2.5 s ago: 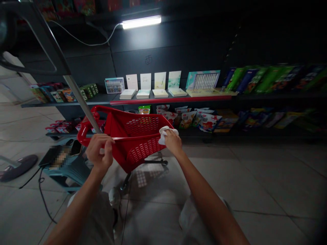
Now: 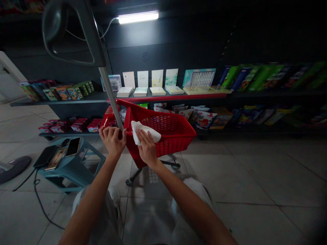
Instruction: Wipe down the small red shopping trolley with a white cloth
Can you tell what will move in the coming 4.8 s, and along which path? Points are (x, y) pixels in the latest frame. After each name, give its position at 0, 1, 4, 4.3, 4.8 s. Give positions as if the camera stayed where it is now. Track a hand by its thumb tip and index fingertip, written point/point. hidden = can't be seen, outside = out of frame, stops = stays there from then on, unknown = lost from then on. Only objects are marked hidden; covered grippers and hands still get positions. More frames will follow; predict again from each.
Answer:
white cloth: (145, 132) (177, 127) (213, 140) (181, 140) (142, 148)
left hand: (125, 131)/(122, 133) (134, 121)/(130, 125) (127, 127)/(124, 130) stops
right hand: (139, 143)/(136, 131) (175, 131)/(172, 124) (220, 137)/(215, 136) (183, 136)/(177, 138) (140, 151)/(135, 155)

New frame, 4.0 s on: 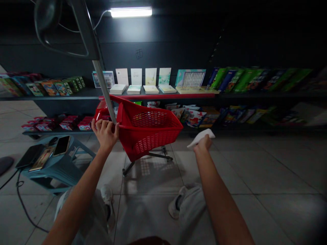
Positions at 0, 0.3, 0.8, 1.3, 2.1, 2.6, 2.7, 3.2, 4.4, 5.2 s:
white cloth: (201, 137) (172, 138) (134, 145) (126, 140) (154, 148) (175, 137) (183, 133) (164, 133) (159, 133) (158, 133)
left hand: (119, 125)/(116, 127) (119, 125)/(116, 129) (118, 125)/(116, 128) (119, 126)/(116, 130) (117, 125)/(114, 127) (116, 127)/(113, 129) (115, 128)/(113, 129) (113, 131)/(112, 130) (72, 140)/(58, 141) (82, 150)/(79, 149)
right hand: (207, 134)/(203, 133) (174, 134)/(168, 135) (132, 148)/(128, 153) (122, 155)/(116, 148) (153, 157)/(149, 151) (186, 136)/(179, 135) (193, 134)/(186, 132) (159, 132)/(159, 131) (158, 132)/(159, 135) (157, 132)/(158, 134)

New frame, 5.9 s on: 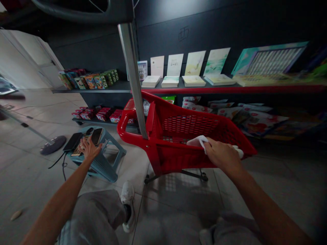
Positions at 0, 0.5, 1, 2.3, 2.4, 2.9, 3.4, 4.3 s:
left hand: (102, 143)/(91, 136) (100, 141)/(92, 137) (100, 141)/(93, 137) (99, 146)/(96, 140) (99, 146)/(97, 140) (98, 145)/(93, 140) (98, 145)/(92, 140) (99, 145)/(90, 140)

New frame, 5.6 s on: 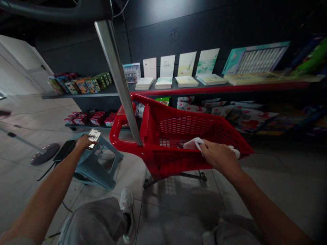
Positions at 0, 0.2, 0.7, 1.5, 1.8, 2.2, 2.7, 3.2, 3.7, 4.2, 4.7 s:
white cloth: (200, 144) (200, 144) (170, 150) (187, 154) (186, 153) (185, 153) (182, 152) stops
black smartphone: (93, 137) (94, 135) (95, 143) (102, 159) (97, 156) (80, 151) (88, 153) (95, 152) (101, 154) (102, 155) (104, 149)
right hand: (200, 144)/(199, 144) (201, 143)/(200, 145) (172, 153)/(163, 142) (184, 154)/(177, 145) (184, 154)/(177, 145) (182, 153)/(175, 145) stops

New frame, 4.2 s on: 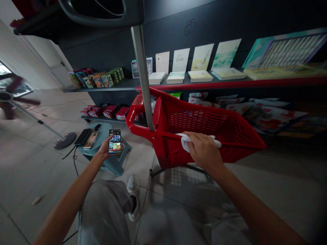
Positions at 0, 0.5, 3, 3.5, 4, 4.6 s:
white cloth: (189, 141) (189, 141) (188, 140) (192, 139) (194, 141) (197, 142)
black smartphone: (115, 141) (118, 134) (100, 137) (104, 133) (106, 130) (101, 134)
left hand: (114, 136)/(121, 137) (120, 144)/(120, 131) (109, 135)/(101, 131) (110, 132)/(104, 129) (112, 129)/(105, 123) (171, 139)/(171, 130)

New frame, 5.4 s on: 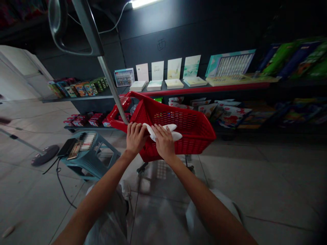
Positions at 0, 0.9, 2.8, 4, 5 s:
small red shopping trolley: (163, 127) (154, 129) (148, 124) (157, 123) (154, 126)
white cloth: (163, 132) (177, 140) (143, 132) hidden (219, 146)
left hand: (148, 135)/(147, 126) (136, 132)/(133, 122) (121, 129)/(116, 122) (136, 133)/(135, 131) (133, 132)/(126, 125)
right hand: (158, 137)/(151, 126) (176, 140)/(172, 133) (141, 144)/(135, 135) unknown

